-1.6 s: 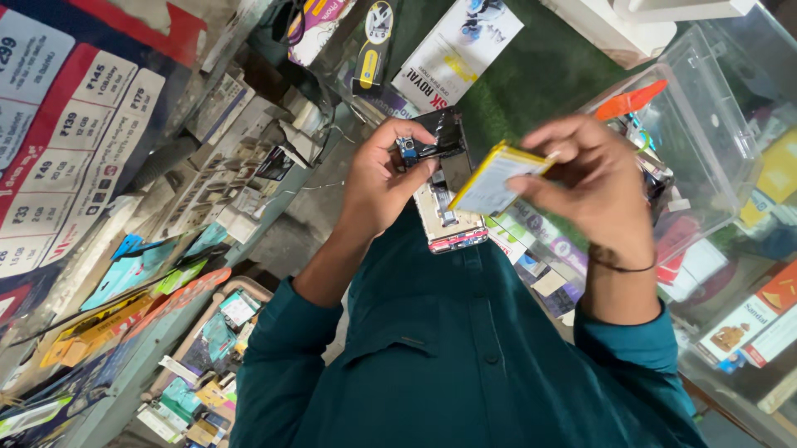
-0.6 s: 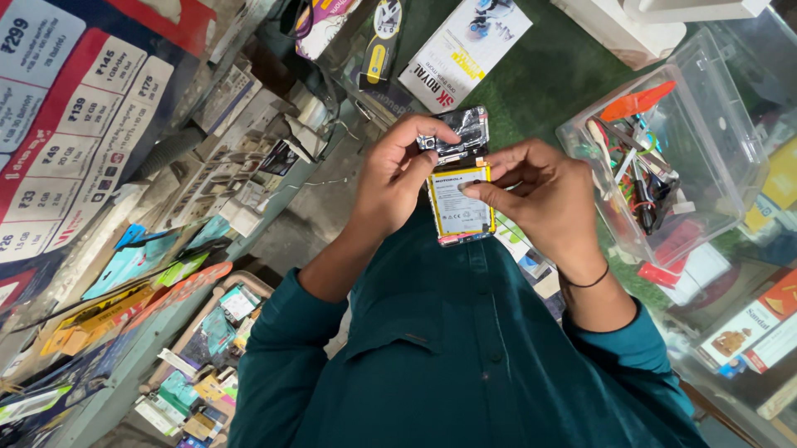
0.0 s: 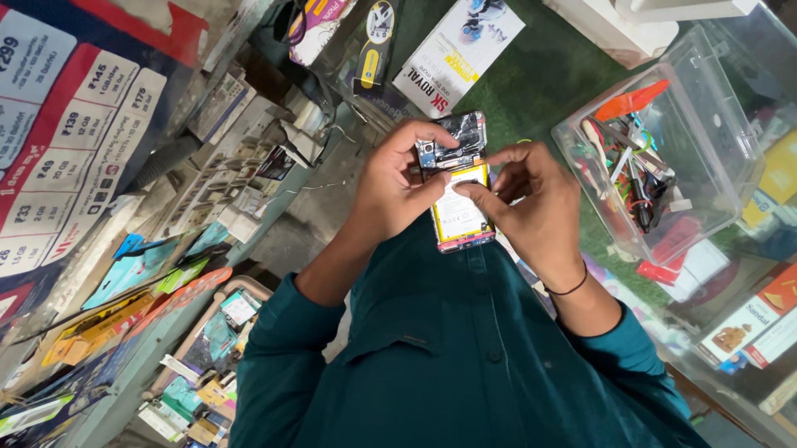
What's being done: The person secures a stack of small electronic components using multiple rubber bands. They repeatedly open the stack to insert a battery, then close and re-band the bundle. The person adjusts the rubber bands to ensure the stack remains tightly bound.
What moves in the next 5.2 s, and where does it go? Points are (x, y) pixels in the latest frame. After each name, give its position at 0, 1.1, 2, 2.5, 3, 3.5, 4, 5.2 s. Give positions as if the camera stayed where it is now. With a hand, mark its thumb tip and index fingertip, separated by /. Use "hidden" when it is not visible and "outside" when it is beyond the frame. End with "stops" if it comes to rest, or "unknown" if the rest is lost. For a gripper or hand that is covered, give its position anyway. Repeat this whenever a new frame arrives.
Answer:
opened smartphone with SK Royal screen film: (457, 178) (467, 173) (481, 202) (435, 181) (446, 195) (470, 194) (484, 197) (465, 180)
yellow-green rubber band: (524, 143) (524, 143) (524, 143) (524, 143) (534, 227) (546, 328) (492, 193) (475, 194)
left hand: (444, 179)/(450, 142) (451, 186)/(449, 178) (478, 202)/(478, 189) (429, 184)/(433, 170) (443, 195)/(436, 178) (455, 204)/(459, 183) (455, 210)/(482, 172) (447, 192)/(441, 171)
right hand: (462, 188)/(497, 160) (481, 208)/(488, 185) (509, 206)/(499, 207) (522, 182)/(530, 168) (538, 300)/(538, 291) (568, 338)/(545, 325) (499, 237)/(491, 144) (546, 220)/(534, 151)

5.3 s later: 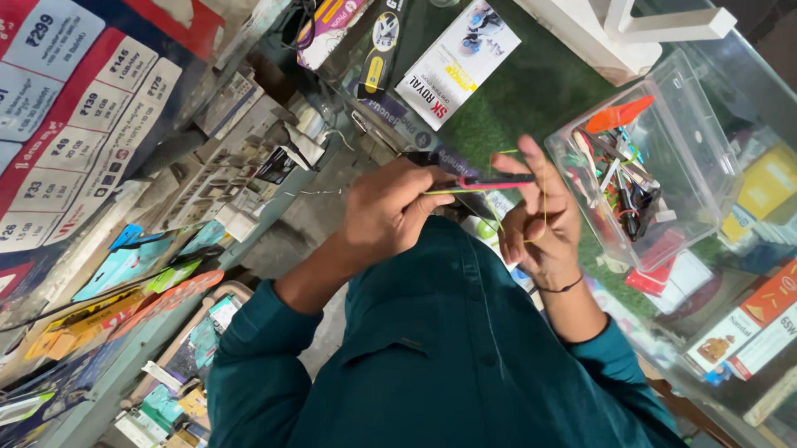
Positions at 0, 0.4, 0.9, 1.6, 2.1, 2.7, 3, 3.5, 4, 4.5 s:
opened smartphone with SK Royal screen film: (463, 187) (477, 208) (464, 195) (447, 196) (486, 209) (443, 213) (413, 211) (451, 219) (535, 230) (572, 258)
yellow-green rubber band: (486, 195) (510, 209) (473, 199) (476, 199) (490, 208) (433, 213) (416, 204) (457, 211) (544, 225) (582, 262)
left hand: (446, 196)/(445, 178) (443, 215)/(458, 202) (447, 206)/(455, 167) (434, 196)/(434, 168) (462, 216)/(465, 201) (418, 220)/(433, 199) (407, 211)/(406, 176) (449, 207)/(456, 171) (535, 213)/(539, 193) (574, 234)/(580, 218)
right hand: (535, 222)/(523, 148) (493, 236)/(492, 170) (475, 212)/(519, 186) (550, 228)/(557, 231) (545, 234)/(545, 166) (428, 226)/(445, 193) (466, 222)/(493, 218) (468, 237)/(489, 235) (548, 241)/(562, 245) (585, 249)/(603, 233)

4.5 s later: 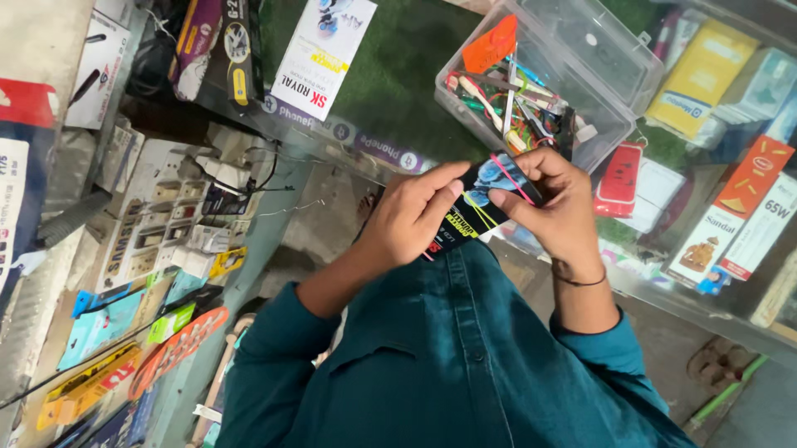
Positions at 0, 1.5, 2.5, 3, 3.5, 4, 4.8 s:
opened smartphone with SK Royal screen film: (476, 207) (418, 157) (420, 222) (425, 241) (427, 252) (416, 251) (401, 225)
yellow-green rubber band: (479, 208) (429, 184) (425, 220) (424, 237) (422, 249) (417, 241) (410, 229)
left hand: (459, 183)/(467, 165) (391, 202)/(371, 102) (407, 259)/(436, 201) (412, 242)/(411, 230) (418, 256)/(417, 239) (400, 258)/(406, 249) (367, 218)/(370, 175)
right hand: (493, 194)/(506, 171) (445, 193)/(457, 189) (445, 228)/(458, 209) (431, 245)/(441, 233) (430, 253)/(440, 244) (432, 272)/(427, 251) (434, 246)/(420, 251)

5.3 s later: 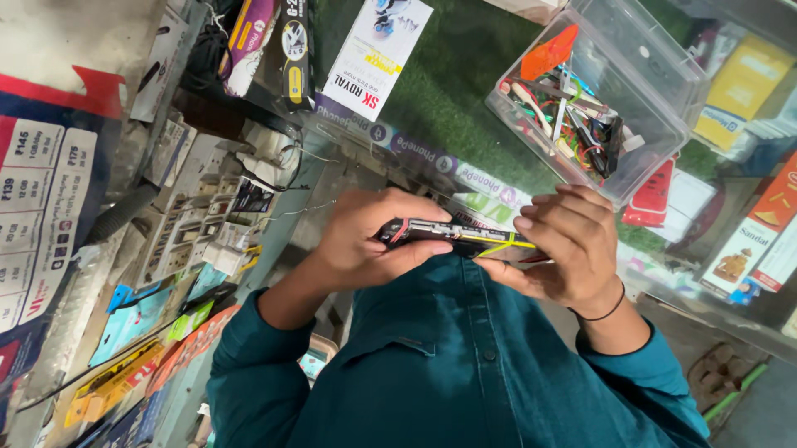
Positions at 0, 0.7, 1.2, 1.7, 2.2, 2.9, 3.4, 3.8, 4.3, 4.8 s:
opened smartphone with SK Royal screen film: (467, 239) (468, 240) (474, 193) (470, 202) (468, 215) (468, 215) (463, 178) (483, 177) stops
yellow-green rubber band: (498, 245) (497, 246) (486, 230) (475, 216) (476, 231) (475, 228) (470, 189) (489, 182) (486, 182) (482, 183)
left hand: (446, 248)/(438, 212) (452, 251)/(444, 215) (421, 191)/(432, 122) (474, 172)/(454, 152) (463, 186)/(439, 167) (466, 191)/(445, 162) (440, 147)/(432, 125) (467, 222)/(417, 101) (462, 219)/(425, 101) (453, 216)/(426, 101)
right hand: (479, 253)/(526, 222) (474, 263)/(516, 232) (490, 254)/(495, 174) (511, 213)/(454, 215) (501, 243)/(472, 211) (496, 236)/(481, 194) (486, 212)/(500, 203) (514, 201)/(527, 190) (511, 203)/(521, 195) (505, 207)/(516, 198)

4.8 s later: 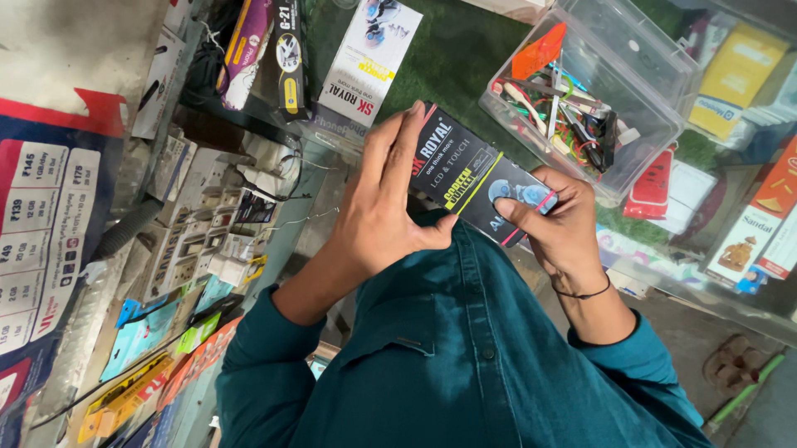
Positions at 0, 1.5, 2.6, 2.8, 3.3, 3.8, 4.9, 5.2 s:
opened smartphone with SK Royal screen film: (473, 177) (495, 202) (492, 188) (470, 182) (473, 192) (451, 205) (456, 195) (470, 190)
yellow-green rubber band: (478, 183) hidden (506, 191) (479, 192) (480, 209) (447, 222) hidden hidden
pink-red rubber band: hidden hidden hidden hidden hidden hidden (567, 357) (544, 319)
left hand: (451, 217)/(417, 105) (488, 194)/(485, 182) (458, 196)/(448, 148) (468, 184)/(468, 159) (474, 181)/(480, 171) (444, 194)/(457, 184) (454, 192)/(439, 190) (462, 201)/(452, 183)
right hand: (503, 206)/(513, 196) (499, 215)/(507, 203) (531, 206)/(538, 199) (496, 215)/(495, 196) (465, 241)/(469, 216) (607, 127)/(608, 120) (578, 353)/(578, 353) (645, 423)/(648, 420)

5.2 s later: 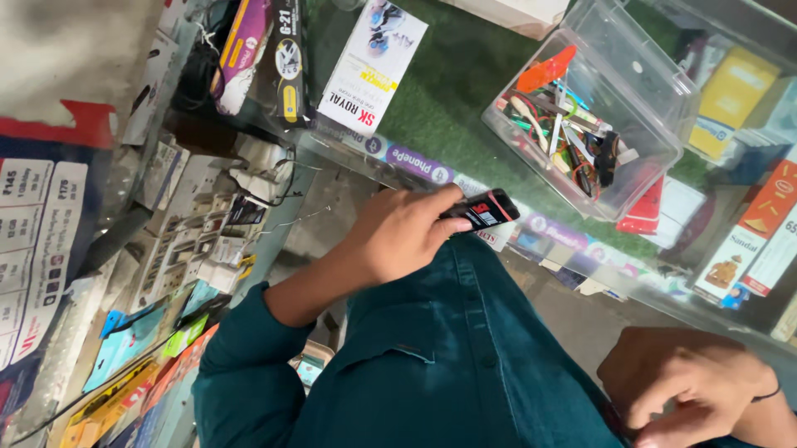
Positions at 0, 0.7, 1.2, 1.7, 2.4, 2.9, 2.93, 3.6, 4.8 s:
opened smartphone with SK Royal screen film: (473, 212) (468, 234) (460, 250) (412, 204) (466, 226) (438, 183) (434, 178) (395, 182) (428, 185)
yellow-green rubber band: hidden hidden hidden (411, 230) hidden hidden hidden (395, 195) hidden
pink-red rubber band: (543, 343) (487, 244) (481, 235) (463, 218) (520, 228) (422, 190) (419, 183) (424, 171) (445, 180)
left hand: (466, 222)/(455, 204) (467, 249)/(480, 230) (460, 260)/(478, 256) (403, 206)/(389, 183) (445, 224)/(438, 218) (429, 192)/(421, 165) (426, 187)/(418, 158) (381, 156)/(384, 144) (406, 189)/(407, 178)
right hand: outside/(642, 445) (496, 278)/(496, 203) (503, 267)/(493, 197) (573, 271)/(577, 263) (514, 259)/(499, 161) (430, 198)/(473, 152) (430, 193)/(472, 149) (462, 185)/(478, 186) (430, 207)/(433, 148)

